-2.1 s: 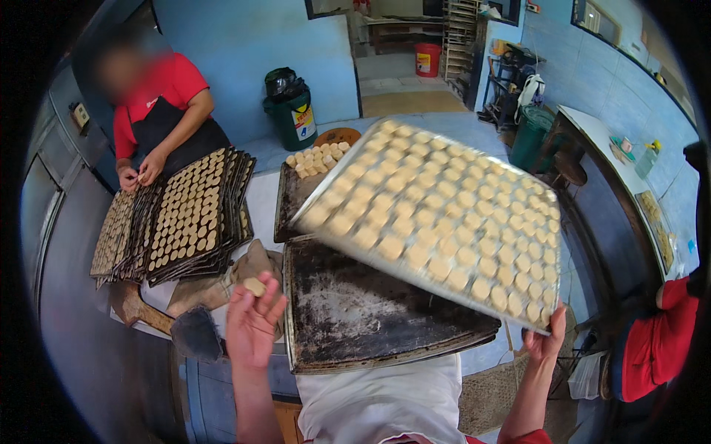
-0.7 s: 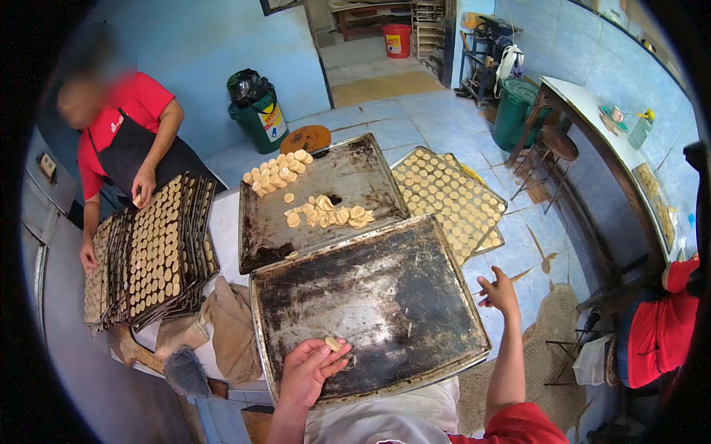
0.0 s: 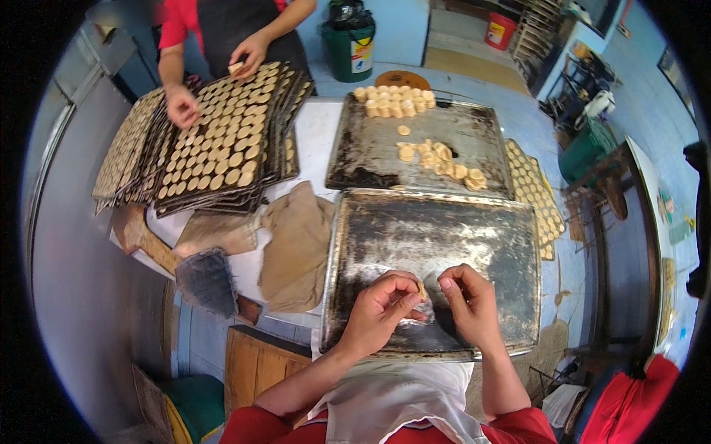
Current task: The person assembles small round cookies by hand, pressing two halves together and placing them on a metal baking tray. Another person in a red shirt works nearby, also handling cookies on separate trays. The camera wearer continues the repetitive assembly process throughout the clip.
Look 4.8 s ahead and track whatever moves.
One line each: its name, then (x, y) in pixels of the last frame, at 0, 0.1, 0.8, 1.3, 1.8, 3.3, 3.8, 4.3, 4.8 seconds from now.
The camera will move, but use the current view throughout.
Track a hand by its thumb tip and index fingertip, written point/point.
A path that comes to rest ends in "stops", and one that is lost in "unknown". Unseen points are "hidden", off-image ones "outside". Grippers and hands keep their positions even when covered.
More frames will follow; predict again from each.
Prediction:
brown cloth rag: (295, 246) (295, 246) (295, 246) (295, 246) (295, 246) (351, 201) (327, 268) (291, 249) (295, 265)
small round cookie: (422, 291) (406, 286) (358, 199) (352, 200) stops
small round cookie: (420, 292) (403, 287) (351, 260) (372, 204) stops
left hand: (417, 298)/(420, 297) (401, 295)/(405, 295) (351, 266)/(351, 260) (307, 250)/(326, 240) (316, 247)/(291, 221) (291, 274)/(358, 244) (305, 278)/(306, 257) (327, 273)/(310, 246) (330, 258)/(307, 227)
right hand: (437, 286)/(441, 281) (414, 293)/(417, 290) (365, 199)/(377, 198) (380, 199)/(395, 202) (394, 250)/(407, 247) (357, 232)/(367, 202) (315, 331)/(307, 297) (382, 354)/(368, 322) (416, 201)/(414, 192)

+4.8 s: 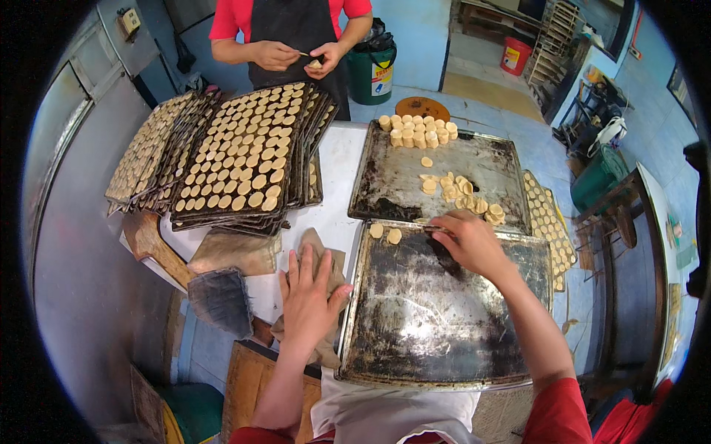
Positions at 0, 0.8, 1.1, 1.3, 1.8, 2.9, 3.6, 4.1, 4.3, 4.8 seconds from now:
stack of round cookies: (451, 130) (451, 130) (455, 135) (476, 145) (439, 289) (387, 275) (400, 264) (416, 269) (416, 268) (456, 273)
small round cookie: hidden hidden hidden hidden hidden hidden hidden hidden (427, 264) (439, 252)
left hand: (351, 287)/(329, 255) (354, 288)/(331, 277) (350, 289)/(328, 278) (349, 288)/(327, 269) (434, 294)/(435, 268) (400, 280)/(398, 261) (409, 270)/(407, 254) (418, 274)/(417, 256) (421, 270)/(420, 254) (453, 281)/(460, 266)
right hand: (438, 235)/(437, 225) (464, 144)/(463, 121) (457, 148)/(457, 129) (469, 160)/(473, 147) (444, 302)/(438, 271) (423, 237)/(427, 237) (428, 246)/(434, 243) (441, 251)/(443, 256) (431, 262)/(432, 262) (451, 241)/(452, 242)

